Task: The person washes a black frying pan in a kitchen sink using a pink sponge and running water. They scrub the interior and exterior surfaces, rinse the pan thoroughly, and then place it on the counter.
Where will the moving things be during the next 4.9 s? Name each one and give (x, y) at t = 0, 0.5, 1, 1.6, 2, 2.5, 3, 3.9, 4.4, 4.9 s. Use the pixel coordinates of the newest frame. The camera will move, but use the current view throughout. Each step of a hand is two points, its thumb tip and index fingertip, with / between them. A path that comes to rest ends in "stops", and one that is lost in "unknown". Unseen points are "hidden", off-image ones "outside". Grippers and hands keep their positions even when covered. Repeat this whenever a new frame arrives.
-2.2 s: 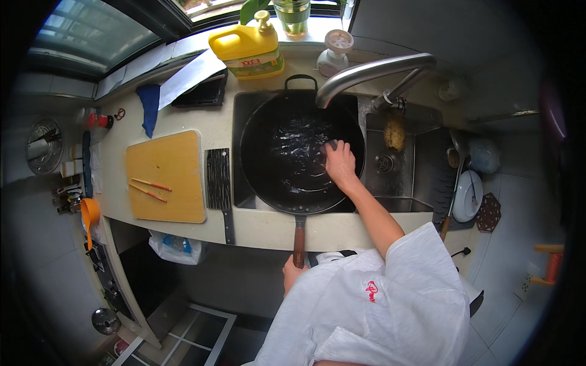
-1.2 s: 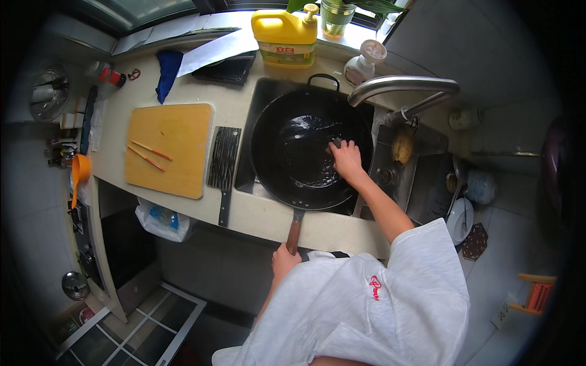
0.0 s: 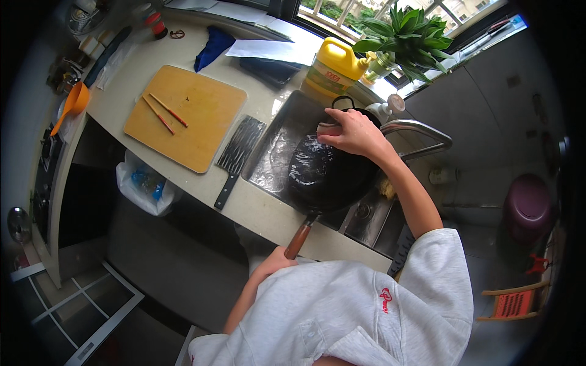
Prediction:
black wok with wooden handle: (334, 165) (339, 161) (336, 154) (308, 147) (309, 148) (310, 146) (309, 148) (314, 147) stops
pink sponge: (328, 131) (335, 110) (332, 89) (367, 131) (357, 106) (331, 121) (320, 123) (304, 122) (309, 125) (303, 134)
left hand: (297, 263)/(289, 261) (300, 262)/(297, 261) (298, 264)/(297, 260) (284, 262)/(284, 258) (281, 261)/(282, 259) (286, 261)/(285, 257) (286, 262)/(286, 257) (294, 262)/(291, 258) stops
right hand: (325, 135)/(329, 117) (329, 118)/(334, 105) (324, 90)/(327, 84) (376, 114)/(365, 108) (349, 104)/(345, 103) (323, 120)/(326, 124) (313, 123)/(312, 128) (300, 119)/(300, 126) (308, 123)/(314, 127) (298, 135)/(307, 134)

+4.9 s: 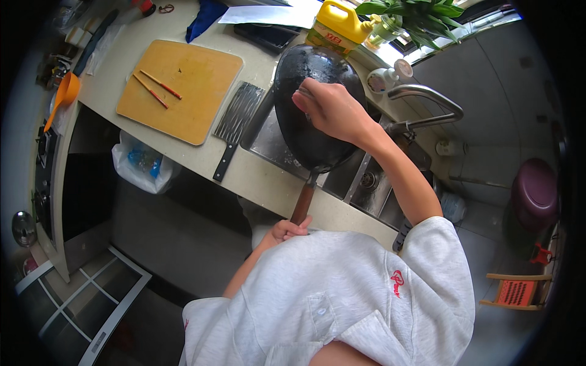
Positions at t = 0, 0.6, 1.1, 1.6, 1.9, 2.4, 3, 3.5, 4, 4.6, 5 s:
black wok with wooden handle: (318, 109) (319, 107) (318, 109) (311, 109) (305, 108) stops
pink sponge: (303, 97) (360, 61) (340, 41) (390, 118) (384, 137) (423, 155) (418, 141) (412, 135) (415, 141) (375, 97) (366, 94)
left hand: (300, 232)/(294, 226) (298, 231)/(294, 226) (294, 229)/(291, 225) (287, 231)/(285, 227) (280, 230)/(279, 227) (282, 231)/(280, 227) (290, 234)/(288, 232) stops
right hand: (298, 99)/(307, 97) (359, 55)/(356, 55) (333, 37)/(329, 50) (398, 106)/(386, 102) (387, 127)/(384, 121) (432, 146)/(428, 147) (421, 132)/(422, 133) (419, 125)/(414, 122) (422, 135)/(421, 133) (388, 87)/(377, 84) (383, 81)/(367, 82)

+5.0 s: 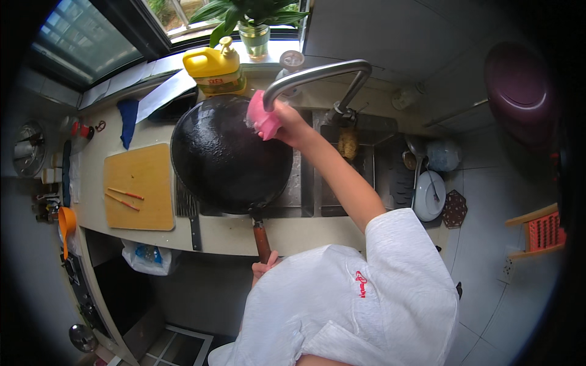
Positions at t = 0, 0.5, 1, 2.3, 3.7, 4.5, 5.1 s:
black wok with wooden handle: (232, 154) (234, 152) (232, 155) (236, 150) (245, 143) (228, 145) (224, 147)
pink sponge: (263, 115) (343, 134) (341, 147) (274, 189) (307, 207) (268, 221) (284, 191)
left hand: (267, 268)/(267, 267) (266, 267)/(267, 265) (271, 268)/(270, 268) (323, 242)/(315, 240) (331, 240)/(324, 237) (290, 257)/(285, 253) (289, 256)/(284, 252)
right hand: (270, 92)/(258, 104) (346, 117)/(346, 117) (342, 132)/(338, 131) (274, 187)/(276, 186) (311, 212)/(302, 205) (274, 228)/(274, 220) (284, 200)/(281, 193)

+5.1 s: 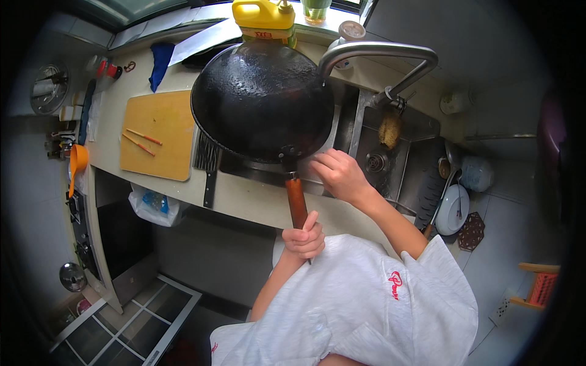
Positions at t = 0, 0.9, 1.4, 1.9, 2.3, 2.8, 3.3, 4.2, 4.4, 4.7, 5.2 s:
black wok with wooden handle: (263, 102) (285, 117) (308, 127) (283, 122) (293, 135) (299, 138) (295, 130) (297, 130) (298, 135) (301, 135) (302, 137)
pink sponge: (317, 164) (377, 163) (391, 169) (391, 176) (389, 179) (373, 185) (415, 129) (320, 108) (258, 137) (334, 123) (322, 141)
left hand: (307, 236)/(302, 229) (313, 246)/(304, 242) (315, 249)/(305, 247) (285, 265)/(276, 254) (277, 258)/(274, 241) (290, 248)/(278, 242) (283, 235)/(276, 228) (284, 234)/(278, 224) (284, 236)/(279, 227) (287, 238)/(283, 231) (291, 240)/(286, 234)
right hand: (314, 173)/(314, 166) (392, 139)/(368, 137) (406, 151)/(386, 146) (404, 159)/(387, 155) (402, 164)/(387, 160) (386, 168)/(371, 168) (426, 119)/(416, 117) (311, 113)/(312, 108) (267, 142)/(264, 141) (334, 129)/(332, 126) (340, 139)/(339, 136)

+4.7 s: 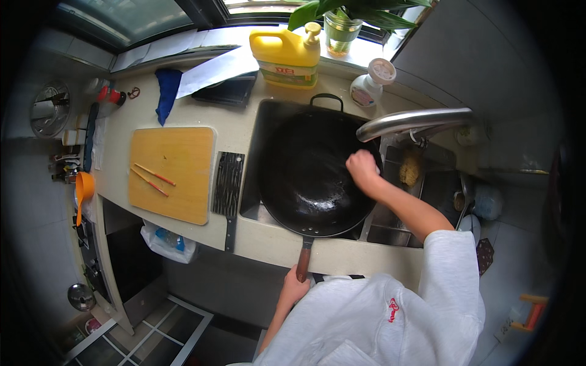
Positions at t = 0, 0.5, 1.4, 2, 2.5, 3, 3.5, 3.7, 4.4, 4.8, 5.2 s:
black wok with wooden handle: (319, 173) (320, 174) (315, 170) (306, 161) (311, 164) (308, 163) (314, 172) stops
pink sponge: (353, 162) (342, 182) (317, 223) (451, 221) (431, 196) (412, 199) (304, 252) (244, 159) (211, 98) stops
folded white paper towel: (216, 70) (216, 70) (216, 70) (216, 70) (216, 70) (216, 70) (216, 70) (216, 70) (216, 70) (203, 88) (132, 84)
left hand: (308, 278)/(304, 270) (312, 279)/(307, 272) (306, 274)/(301, 267) (301, 266)/(294, 256) (304, 268)/(298, 262) (302, 268)/(289, 260) (287, 241)/(283, 227) (224, 233)/(224, 222) (220, 213)/(220, 207) (208, 100)/(210, 88) (114, 91)/(114, 93)
right hand: (353, 167)/(351, 163) (360, 178)/(358, 176) (307, 212)/(302, 208) (450, 188)/(446, 190) (432, 169)/(428, 185) (398, 205)/(406, 193) (304, 251)/(298, 227) (247, 161)/(252, 150) (298, 222)/(302, 219) (359, 304)/(358, 302) (363, 315)/(361, 314)

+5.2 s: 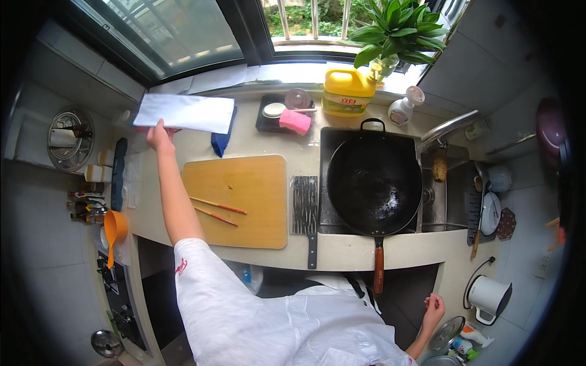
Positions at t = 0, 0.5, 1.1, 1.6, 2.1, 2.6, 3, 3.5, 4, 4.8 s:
black wok with wooden handle: (375, 183) (375, 183) (375, 183) (377, 183) (383, 196) (418, 222) (416, 281) (301, 299) (139, 348) (121, 347)
folded white paper towel: (184, 113) (217, 171) (217, 171) (217, 171) (217, 171) (217, 171) (217, 171) (217, 171) (217, 171) hidden
left hand: (165, 118)/(164, 120) (276, 135)/(275, 114) (287, 114)/(284, 110) (284, 113)/(282, 105) (281, 149)/(279, 145) (292, 229)/(291, 226) (300, 276)/(300, 275) (275, 362)/(276, 360) outside outside
right hand: (433, 295)/(430, 295) (423, 289)/(422, 289) (412, 303)/(409, 304) (367, 275)/(369, 280) (365, 291)/(373, 290) (398, 331)/(407, 327) outside outside outside outside

